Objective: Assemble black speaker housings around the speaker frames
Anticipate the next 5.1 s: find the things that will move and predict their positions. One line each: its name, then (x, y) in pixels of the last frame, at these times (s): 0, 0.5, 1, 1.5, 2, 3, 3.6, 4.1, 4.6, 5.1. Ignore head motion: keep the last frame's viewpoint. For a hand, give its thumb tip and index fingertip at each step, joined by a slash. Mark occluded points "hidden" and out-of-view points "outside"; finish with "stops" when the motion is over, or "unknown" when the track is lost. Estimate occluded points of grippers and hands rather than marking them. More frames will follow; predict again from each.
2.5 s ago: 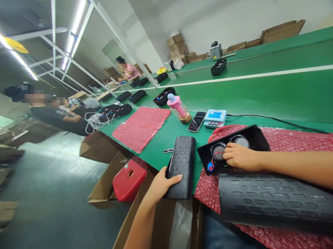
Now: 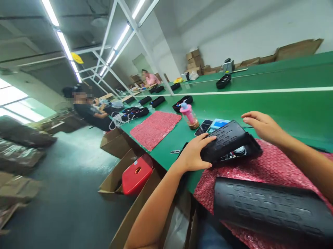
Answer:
black speaker grille cover: (221, 142) (232, 145) (234, 146) (233, 145) (233, 147) (236, 144) stops
left hand: (211, 168)/(215, 138) (222, 162)/(228, 137) (224, 162)/(231, 138) (224, 163)/(233, 139) (225, 163)/(234, 140) (225, 162)/(234, 140) (227, 164)/(234, 141) (228, 164)/(234, 141) (230, 166)/(233, 141) (228, 165)/(232, 141)
right hand: (245, 121)/(239, 122) (241, 132)/(242, 132) (242, 131)/(243, 132) (244, 131)/(244, 133) (245, 131)/(245, 133) (247, 130)/(247, 132) (247, 131)/(247, 132) (245, 131)/(247, 133) stops

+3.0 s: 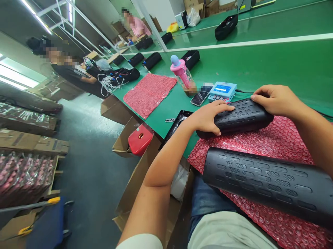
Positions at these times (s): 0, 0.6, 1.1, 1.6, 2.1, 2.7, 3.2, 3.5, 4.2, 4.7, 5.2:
black speaker base with drivers and battery: (238, 125) (238, 126) (238, 126) (237, 126) (234, 126) (236, 127) (237, 126) (237, 124) (233, 126) (233, 127) (230, 127)
left hand: (219, 134)/(233, 109) (221, 136)/(233, 110) (222, 136)/(233, 110) (224, 138)/(232, 110) (221, 137)/(231, 111) (226, 132)/(231, 110) (229, 138)/(233, 106) (228, 136)/(230, 103) (226, 134)/(230, 102) stops

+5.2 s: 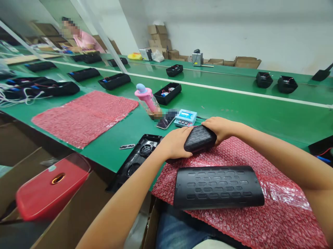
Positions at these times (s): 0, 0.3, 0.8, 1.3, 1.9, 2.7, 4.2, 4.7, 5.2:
assembled black speaker housing: (219, 187) (219, 187) (219, 187) (219, 187) (217, 186) (217, 171) (211, 161) stops
left hand: (191, 154)/(194, 127) (191, 153)/(194, 127) (191, 154)/(193, 126) (190, 154)/(194, 127) (190, 139)/(187, 116) (208, 186)/(209, 158) (203, 161)/(203, 153) unknown
right hand: (215, 145)/(203, 129) (217, 146)/(201, 126) (204, 140)/(199, 122) (193, 127)/(192, 116) (229, 186)/(217, 169) (237, 184)/(227, 169) unknown

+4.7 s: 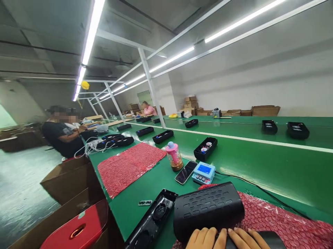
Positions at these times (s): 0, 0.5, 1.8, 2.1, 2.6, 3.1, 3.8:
assembled black speaker housing: outside outside outside outside outside (294, 137) (316, 168)

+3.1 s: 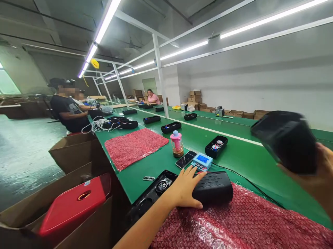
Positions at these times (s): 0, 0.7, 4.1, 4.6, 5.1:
black speaker base with drivers and battery: (207, 196) (206, 196) outside outside (267, 178)
black speaker grille cover: (206, 184) (205, 185) outside outside (247, 158)
assembled black speaker housing: (285, 140) (301, 171) hidden hidden outside
right hand: (282, 164)/(306, 145) (283, 159)/(292, 158) unknown

